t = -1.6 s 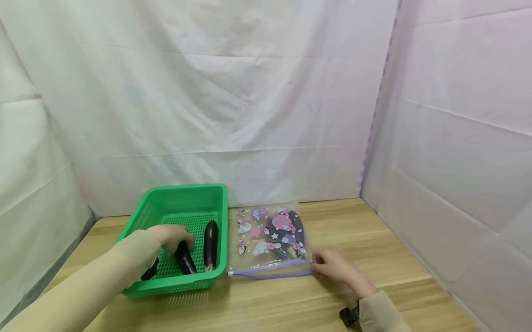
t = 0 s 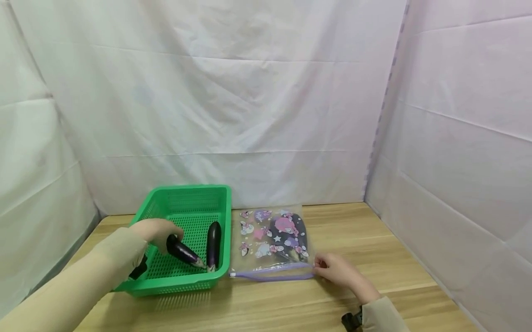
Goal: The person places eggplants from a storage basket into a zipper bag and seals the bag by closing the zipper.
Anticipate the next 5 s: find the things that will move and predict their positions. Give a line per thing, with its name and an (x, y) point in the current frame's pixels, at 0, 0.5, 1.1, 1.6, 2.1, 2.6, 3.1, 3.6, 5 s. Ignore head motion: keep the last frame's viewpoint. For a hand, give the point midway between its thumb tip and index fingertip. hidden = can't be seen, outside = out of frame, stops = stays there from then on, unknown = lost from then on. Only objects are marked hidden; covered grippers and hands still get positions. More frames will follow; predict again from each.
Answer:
dark purple eggplant: (185, 253) (184, 248) (185, 244) (187, 238) (186, 236) (182, 230) (182, 222) (185, 220) (188, 217)
left hand: (169, 252) (168, 250) (169, 248) (171, 244) (170, 243) (165, 243) (166, 235) (169, 232) (170, 230)

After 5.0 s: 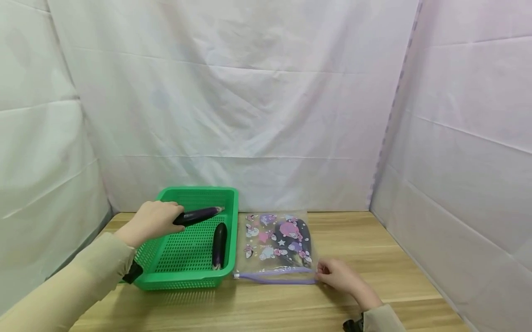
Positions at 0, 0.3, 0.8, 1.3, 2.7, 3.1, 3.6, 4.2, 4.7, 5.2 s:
dark purple eggplant: (197, 216) (198, 216) (201, 216) (203, 216) (211, 223) (216, 224) (224, 230) (226, 231) stops
left hand: (179, 228) (180, 229) (184, 229) (186, 228) (193, 236) (199, 237) (207, 241) (209, 243) (212, 244) (214, 244)

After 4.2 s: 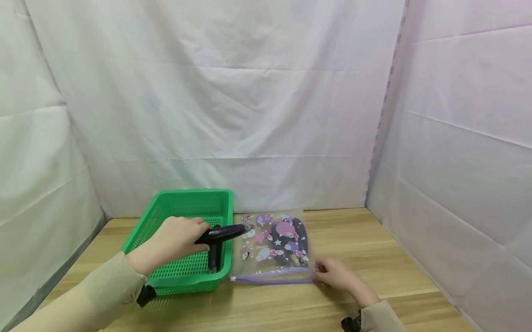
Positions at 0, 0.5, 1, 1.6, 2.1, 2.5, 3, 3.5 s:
dark purple eggplant: (220, 233) (223, 235) (224, 234) (230, 237) (237, 241) (240, 244) (247, 252) (261, 268)
left hand: (203, 246) (206, 247) (208, 247) (213, 249) (221, 253) (225, 256) (231, 263) (242, 276)

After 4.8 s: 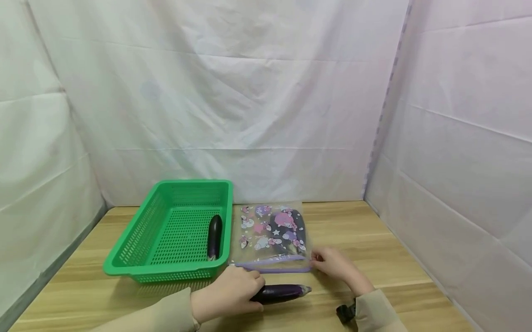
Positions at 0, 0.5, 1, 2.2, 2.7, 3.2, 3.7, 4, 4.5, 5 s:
dark purple eggplant: (276, 293) (268, 280) (263, 275) (261, 265) (262, 263) (265, 260) (266, 258) (265, 260) (263, 267) (262, 266)
left hand: (259, 302) (253, 295) (250, 293) (252, 282) (257, 281) (261, 279) (264, 278) (264, 279) (260, 283) (262, 290)

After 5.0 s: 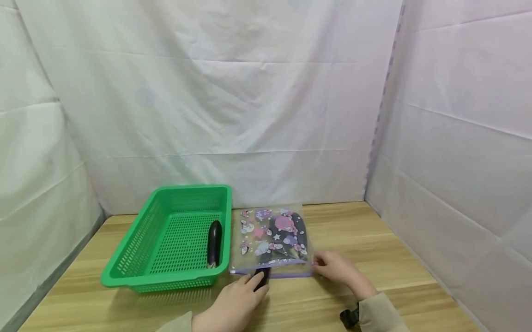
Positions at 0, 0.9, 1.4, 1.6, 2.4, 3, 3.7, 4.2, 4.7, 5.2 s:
dark purple eggplant: (263, 272) (265, 269) (265, 267) (265, 266) (265, 261) (265, 258) (265, 251) (266, 244) (266, 240) (267, 237)
left hand: (264, 297) (260, 294) (263, 289) (263, 289) (264, 287) (265, 284) (267, 276) (266, 270) (267, 267) (266, 262)

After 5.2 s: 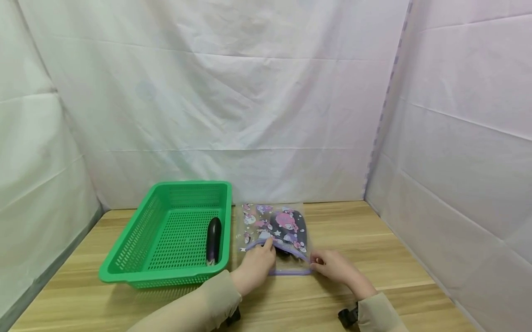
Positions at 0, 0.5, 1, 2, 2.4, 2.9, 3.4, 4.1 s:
left hand: (266, 259) (265, 258) (265, 265) (276, 285) (289, 287) (288, 296) (291, 307) (289, 278)

